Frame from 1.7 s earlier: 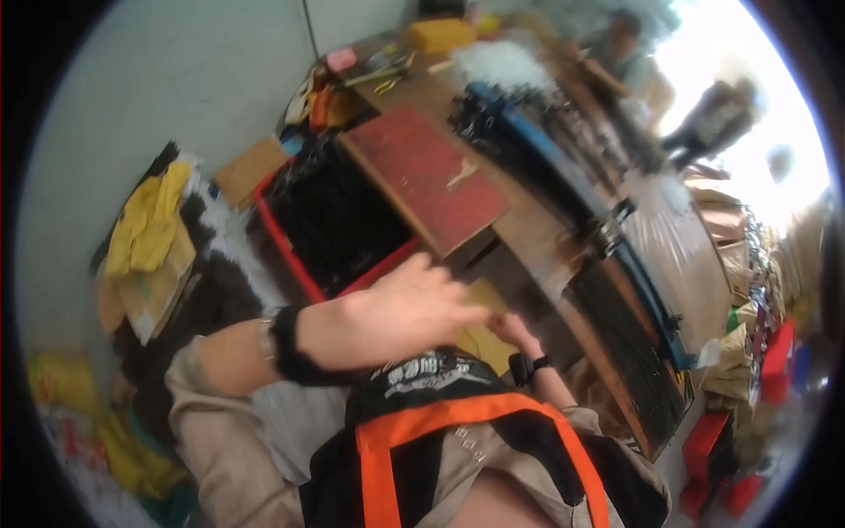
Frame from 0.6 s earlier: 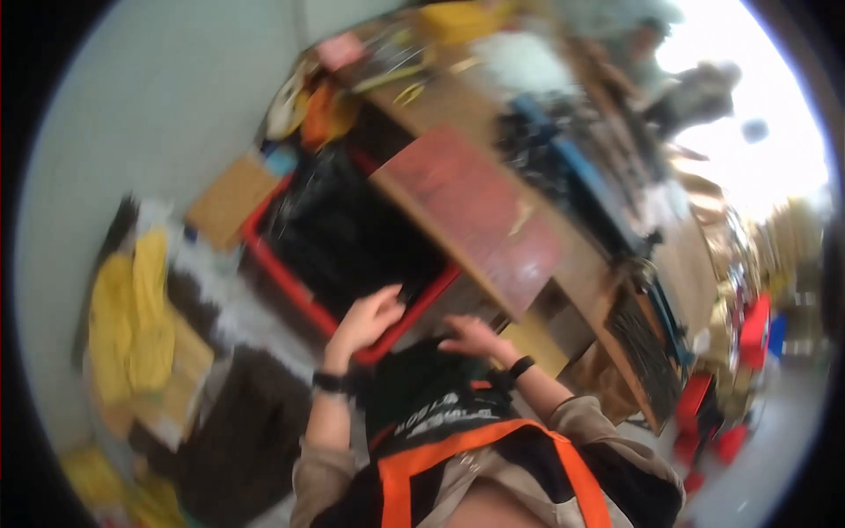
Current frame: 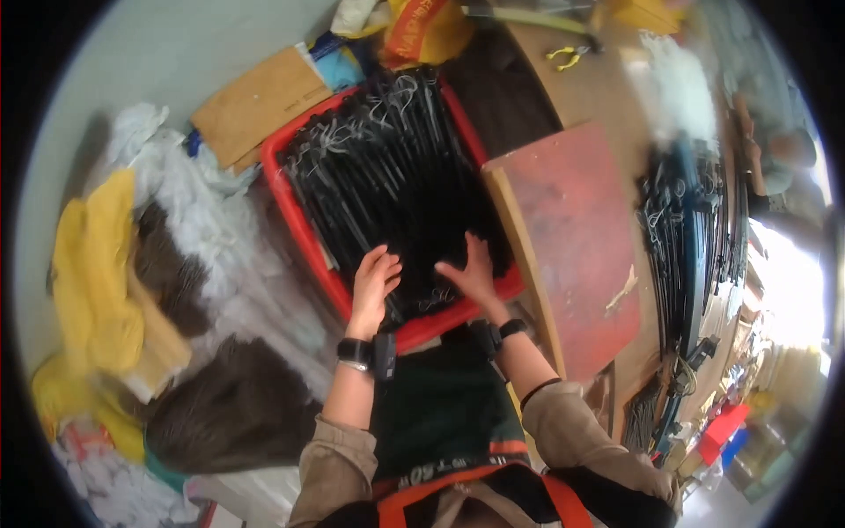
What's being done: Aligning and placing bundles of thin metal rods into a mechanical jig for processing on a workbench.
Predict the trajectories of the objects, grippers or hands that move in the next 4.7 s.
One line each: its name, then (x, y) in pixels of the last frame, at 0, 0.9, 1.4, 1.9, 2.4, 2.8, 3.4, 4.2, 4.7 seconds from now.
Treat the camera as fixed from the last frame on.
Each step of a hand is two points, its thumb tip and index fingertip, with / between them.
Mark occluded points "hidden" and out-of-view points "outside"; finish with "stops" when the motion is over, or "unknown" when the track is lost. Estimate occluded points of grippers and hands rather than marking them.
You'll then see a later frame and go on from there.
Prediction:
left hand: (383, 255)/(382, 247) (400, 187)/(379, 186) (416, 182)/(398, 184) (420, 185)/(406, 182) (416, 179)/(412, 176) (419, 181)/(420, 182) (418, 187)/(420, 186) (437, 195)/(438, 194) (465, 197)/(462, 194)
right hand: (437, 267)/(468, 231) (431, 168)/(460, 147) (431, 164)/(459, 152) (429, 172)/(443, 160) (423, 165)/(432, 155) (435, 160)/(436, 157) (430, 165)/(431, 156) (450, 171)/(449, 158) (489, 173)/(489, 158)

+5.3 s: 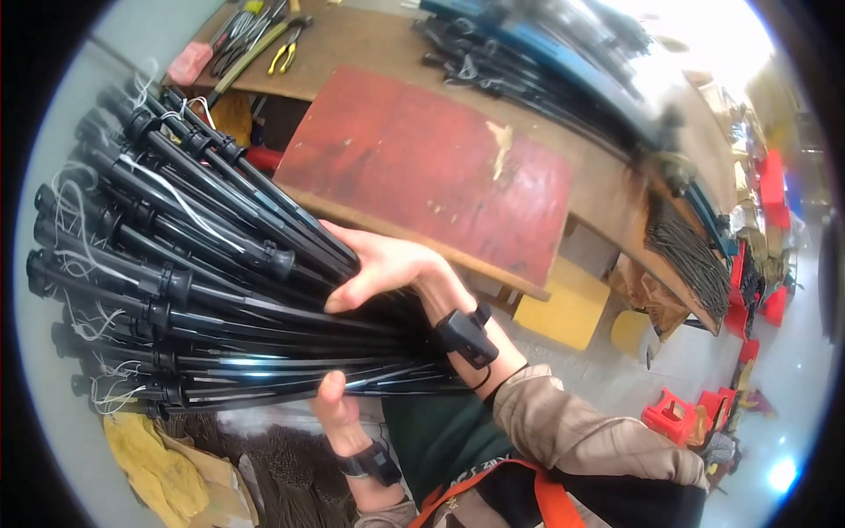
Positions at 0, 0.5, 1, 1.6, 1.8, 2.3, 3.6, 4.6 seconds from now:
bundle of black rods with white strings: (251, 304) (486, 146) (537, 117) (559, 127) (555, 119) (550, 122) (519, 122) (535, 145)
left hand: (329, 372)/(315, 331) (572, 230)/(551, 209) (577, 161)/(573, 159) (600, 138)/(587, 158) (606, 143)/(604, 168) (592, 175)/(580, 184) (571, 201)/(571, 190) (504, 300)/(499, 293)
right hand: (334, 303)/(299, 225) (631, 162)/(568, 102) (590, 125)/(584, 96) (600, 127)/(613, 115) (604, 139)/(615, 127) (615, 162)/(619, 144) (591, 103)/(590, 91) (498, 321)/(500, 310)

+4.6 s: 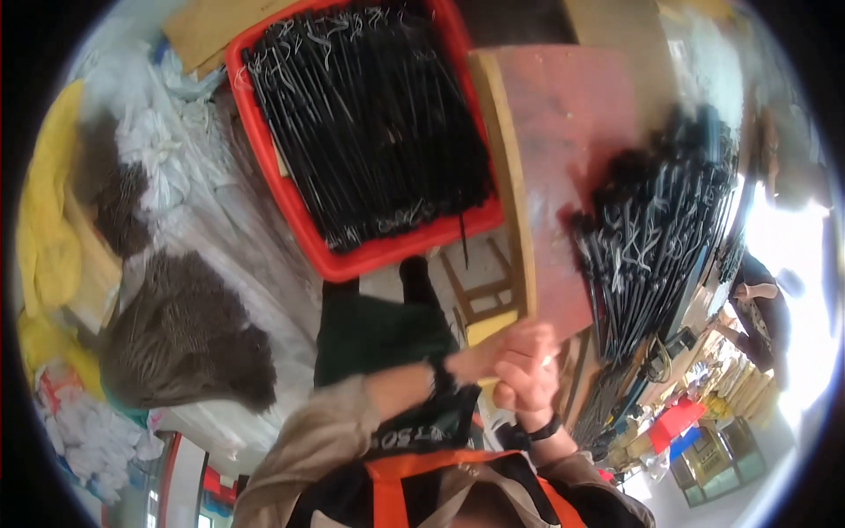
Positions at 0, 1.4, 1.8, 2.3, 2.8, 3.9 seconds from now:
bundle of black rods with white strings: (330, 132) (330, 132) (330, 132) (330, 132) (327, 115) (335, 131)
single black rod with string: (457, 178) (607, 278) (577, 280) (576, 288) hidden hidden
left hand: (553, 354)/(557, 347) (498, 344)/(502, 340) (478, 337)/(482, 330) (310, 171)/(301, 163) (307, 146)/(276, 136) (315, 130)/(280, 125)
right hand: (513, 346)/(519, 338) (614, 347)/(619, 343) (601, 343)/(616, 337) (513, 322)/(518, 311) (382, 128)/(416, 96) (365, 136)/(404, 104)

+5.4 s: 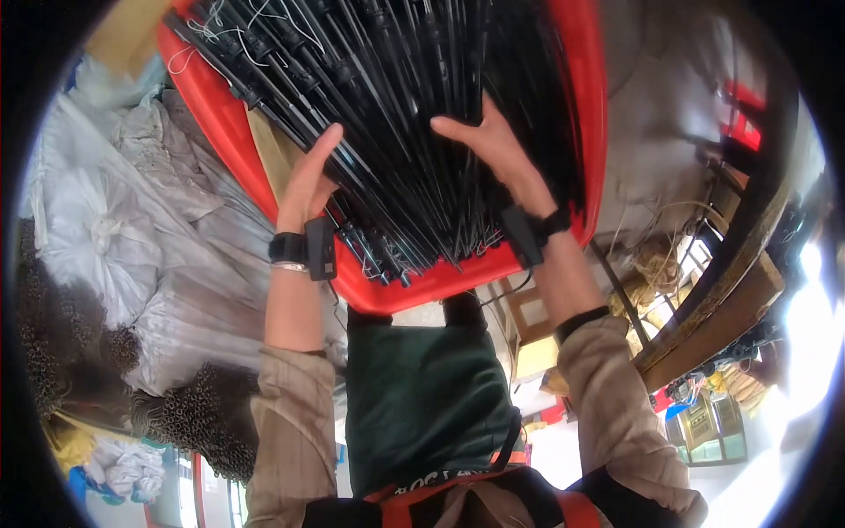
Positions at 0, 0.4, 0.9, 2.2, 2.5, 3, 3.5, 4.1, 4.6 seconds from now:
bundle of black rods with white strings: (380, 112) (379, 113) (390, 124) (375, 99) (377, 100) (367, 101) (374, 112) (290, 117) (498, 388)
left hand: (334, 127)/(343, 125) (334, 122)/(351, 119) (341, 119)/(348, 113) (351, 120)/(362, 118) (348, 122)/(366, 118) (342, 137)/(367, 129) (368, 170)/(393, 150) (323, 230)/(353, 164) (521, 524)/(547, 445)
right hand: (434, 125)/(451, 84) (420, 126)/(442, 82) (440, 157)/(483, 125) (415, 110)/(478, 73) (426, 95)/(460, 75) (428, 99)/(452, 65) (438, 145)/(451, 79) (441, 198)/(455, 59) outside/(694, 444)

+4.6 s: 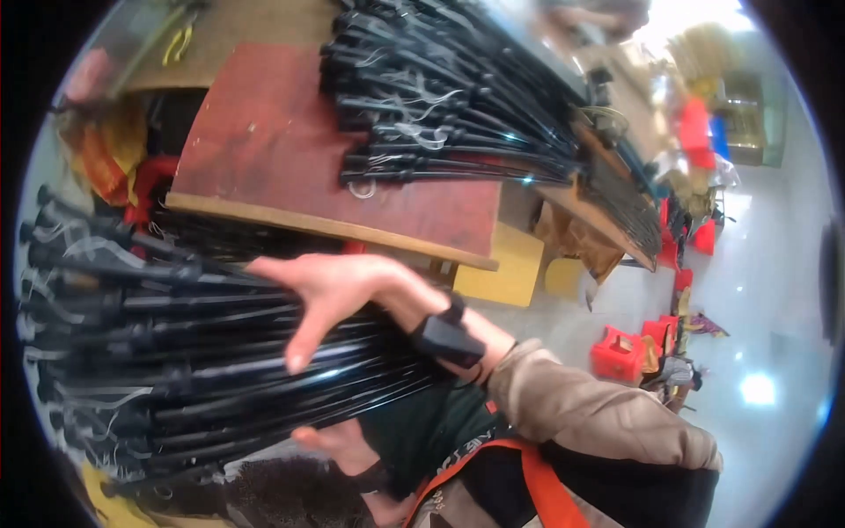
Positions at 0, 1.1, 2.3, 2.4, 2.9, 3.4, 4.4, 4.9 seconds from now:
bundle of black rods with white strings: (224, 356) (512, 109) (508, 139) (510, 129) (496, 126) (495, 130) (488, 162) (489, 155)
left hand: (328, 427)/(340, 363) (559, 135)/(534, 142) (520, 215)/(538, 152) (520, 214)/(538, 152) (518, 213)/(534, 156) (522, 206)/(532, 149) (510, 245)/(541, 211) (487, 343)/(491, 329)
right hand: (298, 373)/(241, 282) (569, 97)/(580, 73) (563, 190)/(568, 154) (559, 168)/(570, 132) (518, 85)/(526, 55) (540, 156)/(547, 130) (547, 194)/(559, 169) (506, 337)/(500, 332)

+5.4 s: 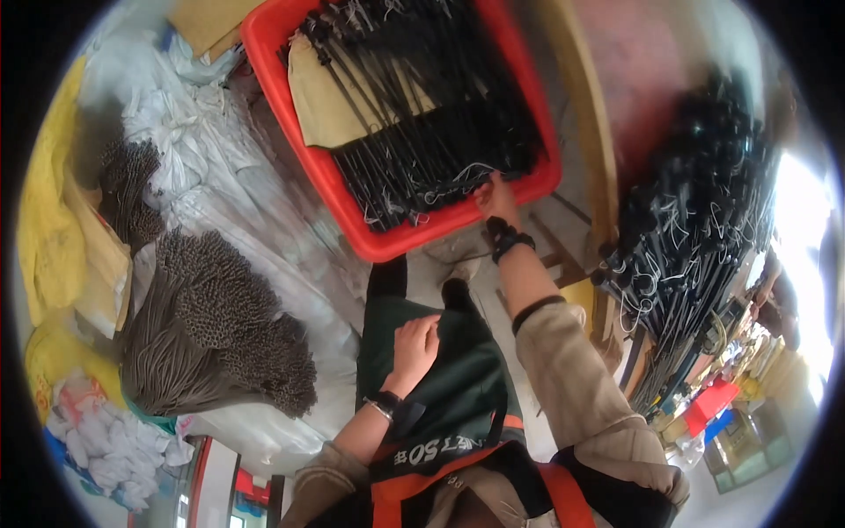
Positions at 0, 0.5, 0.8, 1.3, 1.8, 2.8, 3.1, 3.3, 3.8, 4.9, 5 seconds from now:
single black rod with string: (473, 119) (519, 328) (658, 429) (714, 261) hidden hidden hidden hidden hidden hidden hidden
small bundle of black rods with white strings: (389, 79) (389, 79) (389, 79) (389, 79) (389, 79) (372, 56) (379, 64) (378, 70) (397, 66) (388, 51) (391, 52)
left hand: (431, 329)/(434, 316) (522, 356)/(532, 340) (669, 417)/(663, 398) (643, 394)/(650, 375) (497, 330)/(497, 318) (351, 125)/(341, 123) (356, 108)/(343, 110) (359, 103)/(354, 106) (382, 97)/(377, 99) (399, 70)/(413, 76) (401, 71)/(413, 76)
right hand: (490, 171)/(483, 181) (530, 407)/(543, 387) (616, 384)/(630, 361) (713, 301)/(721, 298) (588, 358)/(596, 357) (419, 72)/(459, 56) (427, 91)/(463, 76) (427, 94)/(457, 77) (409, 108)/(443, 78) (401, 110)/(438, 66) (404, 110)/(439, 67)

